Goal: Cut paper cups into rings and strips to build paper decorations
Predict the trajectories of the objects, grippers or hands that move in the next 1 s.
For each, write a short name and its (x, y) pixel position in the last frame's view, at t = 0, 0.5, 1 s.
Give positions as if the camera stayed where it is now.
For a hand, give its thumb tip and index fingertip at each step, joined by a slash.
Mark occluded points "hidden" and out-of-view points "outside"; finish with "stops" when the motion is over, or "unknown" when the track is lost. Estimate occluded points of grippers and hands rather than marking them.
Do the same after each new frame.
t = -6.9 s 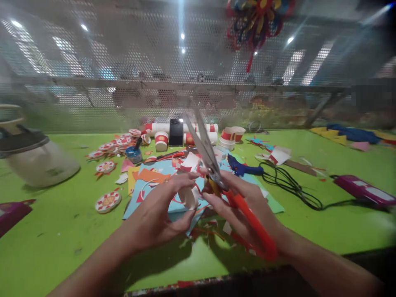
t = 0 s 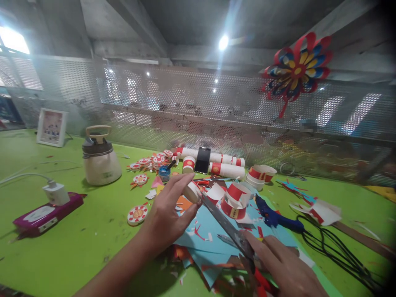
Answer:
left hand: (195, 202)/(197, 177) (198, 206)/(202, 180) (200, 208)/(203, 181)

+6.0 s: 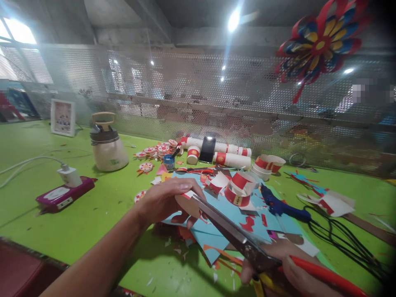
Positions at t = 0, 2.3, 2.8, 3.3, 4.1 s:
large scissors with red and yellow handles: hidden hidden (259, 237) (256, 220) (230, 241)
white and red paper cup base: (189, 203) (195, 184) (193, 181) (196, 181) (198, 182)
left hand: (190, 187)/(203, 203) (192, 187)/(206, 175) (190, 184)/(203, 174) (198, 193)/(205, 172) (201, 193)/(204, 171)

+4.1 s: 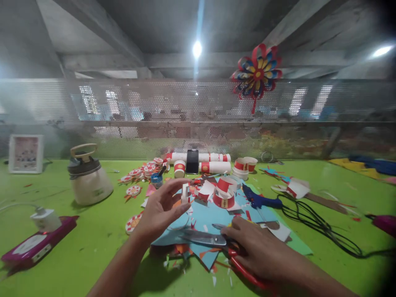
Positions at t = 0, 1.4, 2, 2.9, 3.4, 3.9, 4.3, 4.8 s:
large scissors with red and yellow handles: (223, 243) (233, 255) (233, 255) (233, 255) (233, 255) (233, 255) (233, 255) (219, 244)
white and red paper cup base: (185, 194) (191, 197) (198, 202) (204, 209) (203, 209) (202, 211) (203, 210) (189, 191)
left hand: (189, 203)/(189, 183) (195, 207)/(194, 182) (203, 211)/(198, 193) (198, 208)/(202, 203) (197, 213)/(199, 200) (195, 198)/(203, 194) (197, 202)/(205, 198) (184, 195)/(186, 180)
right hand: (236, 251)/(226, 244) (226, 187)/(224, 178) (204, 215)/(202, 215) (220, 215)/(211, 207) (212, 226)/(211, 214) (211, 221)/(209, 219) (215, 214)/(207, 211) (247, 256)/(229, 251)

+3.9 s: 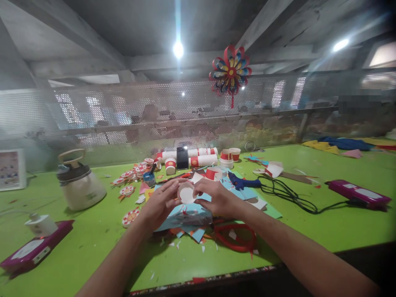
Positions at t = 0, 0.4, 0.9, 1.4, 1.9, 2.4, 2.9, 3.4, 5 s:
large scissors with red and yellow handles: (220, 229) (220, 229) (205, 220) (208, 222) (221, 197) (210, 200) (216, 209) (216, 209) hidden
white and red paper cup base: (187, 193) (187, 192) (174, 179) (164, 174) (160, 172) (164, 178) (170, 182) (170, 183) (171, 187)
left hand: (179, 183)/(187, 179) (182, 186)/(189, 183) (169, 182)/(172, 170) (166, 182)/(166, 167) (164, 180)/(161, 164) (163, 188)/(168, 169) (169, 190)/(174, 172) (169, 192)/(175, 174) (168, 197)/(178, 178)
right hand: (195, 201)/(193, 199) (198, 195)/(191, 193) (228, 224)/(214, 223) (224, 228)/(209, 216) (224, 210)/(214, 205) (213, 209)/(203, 204) (212, 223)/(204, 210) (212, 226)/(205, 214) unknown

